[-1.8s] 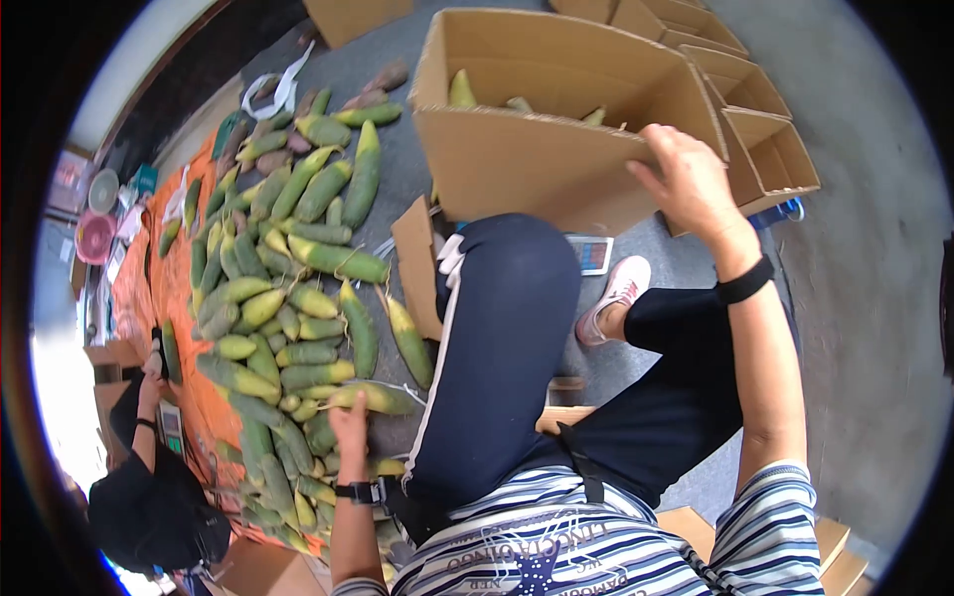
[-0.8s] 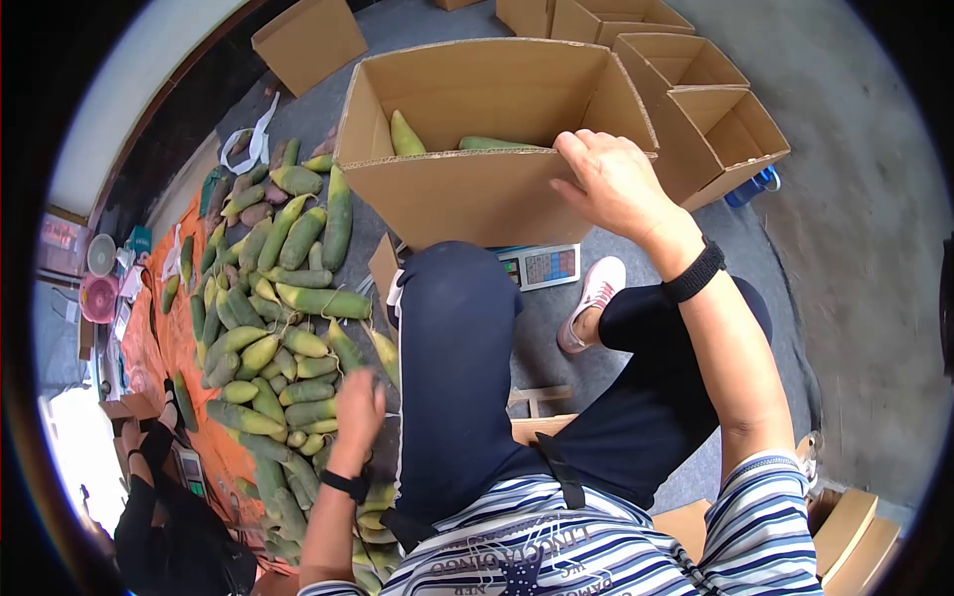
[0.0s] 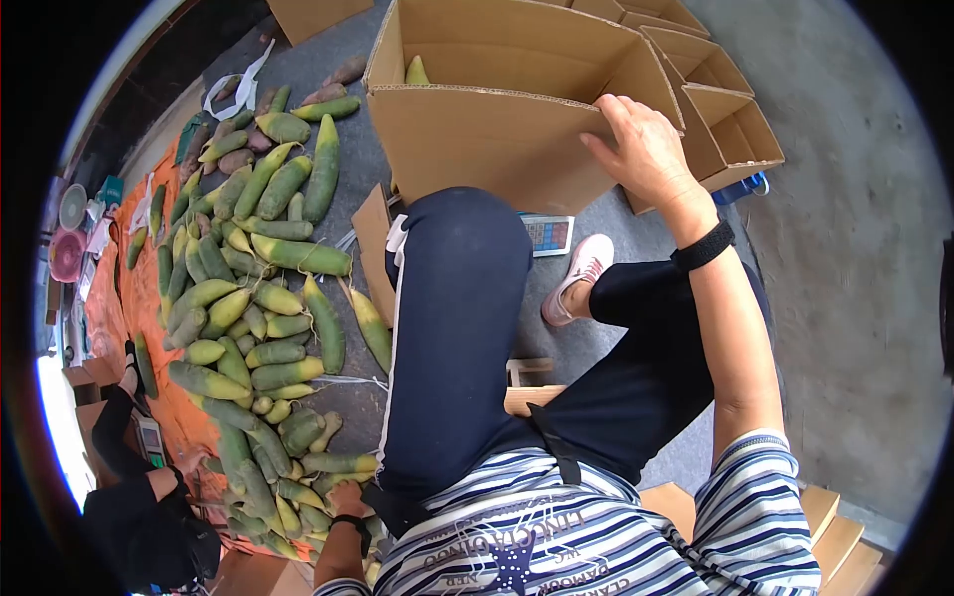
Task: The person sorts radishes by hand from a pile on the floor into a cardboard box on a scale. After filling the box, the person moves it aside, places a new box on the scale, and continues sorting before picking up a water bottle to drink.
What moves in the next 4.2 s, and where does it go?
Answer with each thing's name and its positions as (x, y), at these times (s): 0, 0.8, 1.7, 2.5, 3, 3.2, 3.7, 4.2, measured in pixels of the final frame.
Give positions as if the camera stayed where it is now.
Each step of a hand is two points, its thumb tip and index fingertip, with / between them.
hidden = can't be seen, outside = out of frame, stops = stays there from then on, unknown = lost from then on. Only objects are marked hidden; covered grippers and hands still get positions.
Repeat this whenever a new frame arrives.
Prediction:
flat cardboard piece: (374, 250) (374, 250) (374, 250) (374, 250) (374, 250) (374, 250) (365, 256) (318, 255)
green radish: (343, 481) (345, 481) (261, 149) (502, 96) stops
left hand: (363, 504)/(352, 486) (356, 495)/(351, 488) (274, 190)/(238, 152) (374, 453)/(361, 440) (384, 457)/(374, 452) (384, 460)/(372, 453) (415, 335)/(392, 285) (353, 319)/(335, 304)

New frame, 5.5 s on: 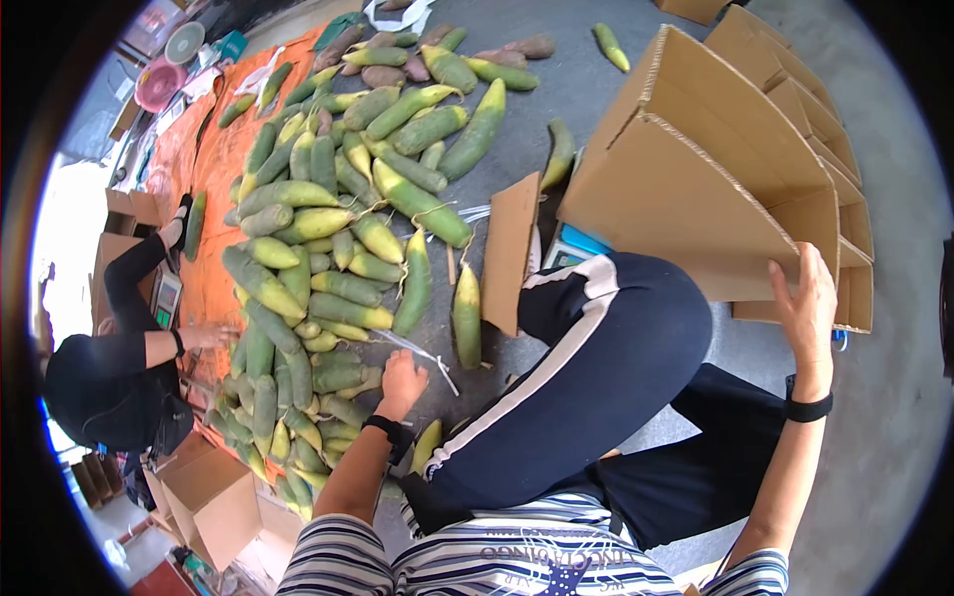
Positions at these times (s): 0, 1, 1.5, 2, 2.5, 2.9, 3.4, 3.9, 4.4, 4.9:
green radish: (340, 377) (357, 379) (333, 355) (706, 59) (760, 220) stops
green radish: hidden hidden hidden hidden hidden (361, 431) (361, 431) (361, 431) (363, 421) (394, 391)
left hand: (422, 370)/(410, 354) (364, 399)/(364, 377) (331, 360)/(307, 339) (796, 71)/outside (450, 355)/(440, 341) (411, 440)/(396, 427) (404, 466)/(395, 453) (386, 445)/(368, 441) (364, 404)/(354, 413) (411, 393)/(388, 381)
right hand: (780, 264)/(796, 245) (783, 262)/(801, 248) (781, 270)/(802, 264) (780, 277)/(800, 270) (782, 281)/(803, 271) (779, 279)/(800, 269) (779, 273)/(800, 259) (780, 260)/(802, 240) (781, 258)/(803, 236) (778, 262)/(796, 247)

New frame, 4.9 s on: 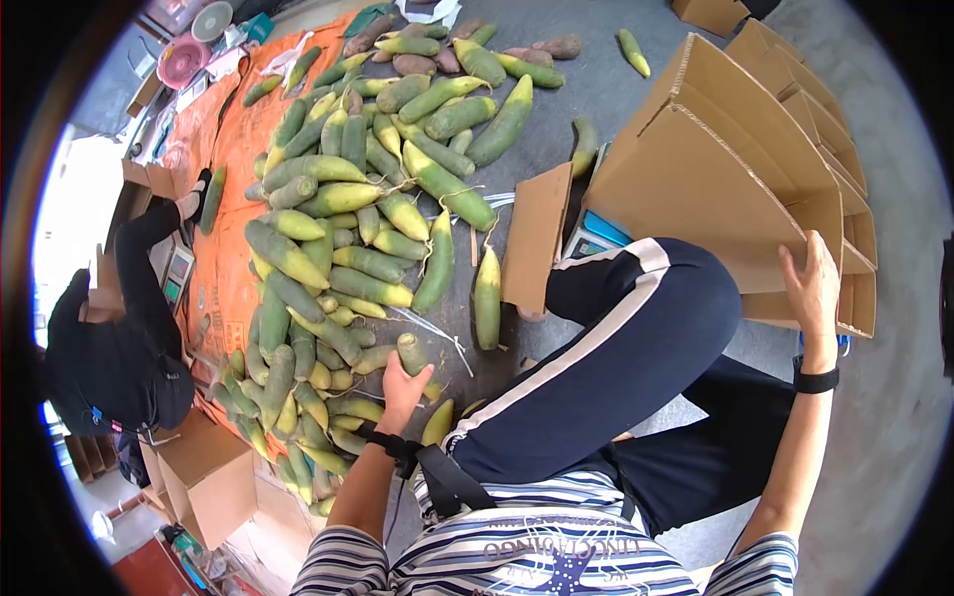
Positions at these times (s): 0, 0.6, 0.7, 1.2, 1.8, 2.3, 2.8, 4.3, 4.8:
green radish: (416, 362) hidden hidden (880, 267) (880, 267) (880, 267) (880, 267) (880, 267) hidden
long green radish: hidden hidden hidden hidden (369, 470) (370, 470) (378, 436) (754, 75) (758, 167)
left hand: (429, 369)/(406, 356) (730, 83)/outside (834, 125)/(833, 48) (629, 247)/(635, 209) (413, 485)/(402, 478) (343, 450)/(323, 452) (405, 435)/(384, 417) (790, 37)/(744, 0) (658, 204)/(647, 175)
right hand: (787, 248)/(803, 236) (789, 261)/(808, 253) (789, 262)/(807, 254) (792, 264)/(809, 259) (785, 244)/(803, 218) (794, 245)/(807, 224) (794, 247)/(811, 223) (877, 253)/(875, 250) (873, 260)/(873, 258)

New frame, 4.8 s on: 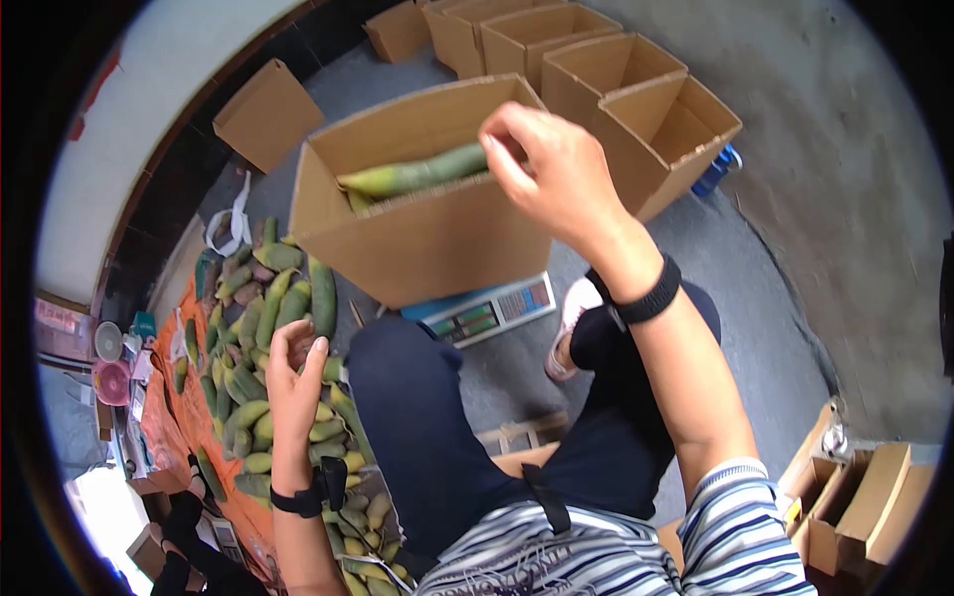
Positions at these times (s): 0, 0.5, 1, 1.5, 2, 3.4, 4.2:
left hand: (317, 341)/(308, 324) (366, 391)/(330, 355) (367, 391)/(328, 355) (367, 391)/(328, 356) (365, 393)/(327, 357) (264, 312)/(262, 259) (314, 201)/(290, 203)
right hand: (494, 142)/(497, 137) (478, 177)/(485, 174) (483, 211)/(495, 203) (492, 237)/(505, 223) (483, 226)/(496, 214) (675, 442)/(677, 443) (592, 163)/(599, 211)

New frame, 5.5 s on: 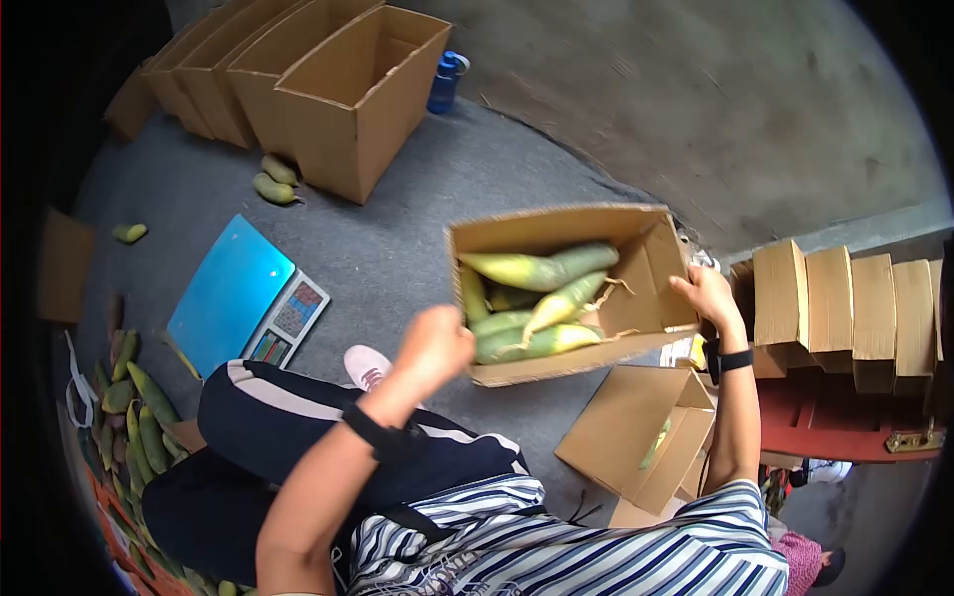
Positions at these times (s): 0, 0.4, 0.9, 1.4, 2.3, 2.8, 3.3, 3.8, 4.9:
open cardboard box: (574, 294) (632, 339) (632, 343) (623, 334) (632, 351) (539, 405) stops
open cardboard box: (362, 101) (362, 101) (362, 101) (362, 101) (362, 101) (362, 101) (362, 119) (422, 205) (159, 276)
left hand: (466, 331)/(451, 334) (460, 245)/(453, 269) (203, 288)/(210, 299) (220, 323)/(226, 333) (229, 355)/(229, 358) (211, 356)/(212, 351) (225, 349)/(219, 349) (217, 334)/(208, 335) (107, 350)/(85, 341)
right hand: (672, 281)/(689, 286) (656, 289)/(659, 293) (510, 360)/(517, 350) (510, 319)/(513, 307) (584, 397)/(584, 395) (366, 129)/(366, 95) (353, 161)/(372, 155) (437, 280)/(432, 262) (148, 327)/(128, 308)

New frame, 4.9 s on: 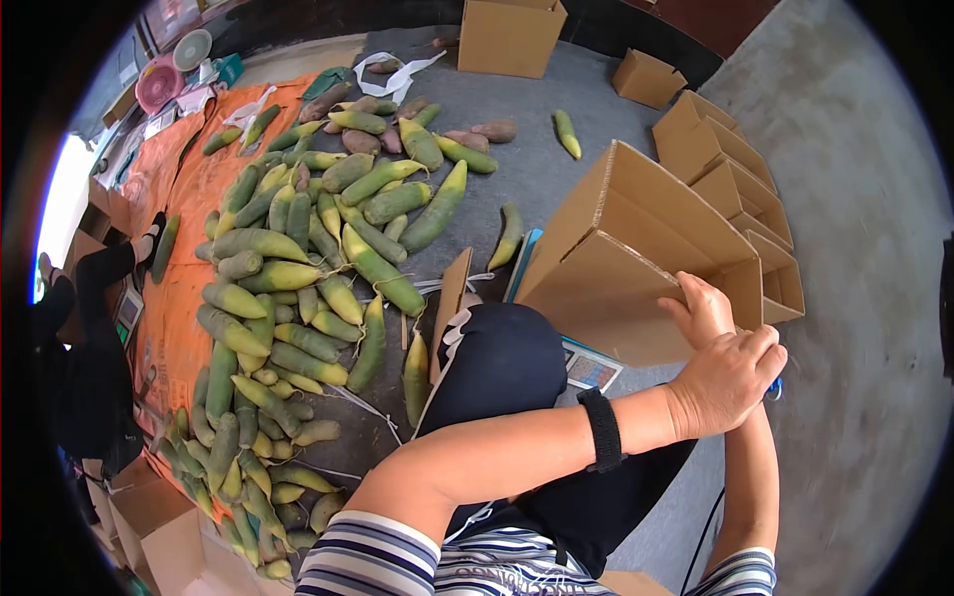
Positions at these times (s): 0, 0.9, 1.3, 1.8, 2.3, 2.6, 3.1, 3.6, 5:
curved green radish: (370, 346) (370, 346) (370, 346) (373, 338) (380, 340) (399, 358) (578, 213) (680, 263) hidden
left hand: (761, 376)/(773, 355) (789, 295)/(785, 236) (360, 208)/(363, 199) (378, 383)/(359, 371) (395, 375)/(366, 366) (398, 363)/(396, 371) (540, 282)/(503, 206) (696, 274)/(690, 237) (420, 392)/(405, 381)
right hand: (663, 306)/(674, 278) (686, 316)/(693, 291) (687, 319)/(699, 310) (687, 314)/(698, 303) (687, 315)/(697, 302) (687, 314)/(698, 304) (684, 322)/(699, 312) (686, 328)/(700, 322) (689, 323)/(698, 314)

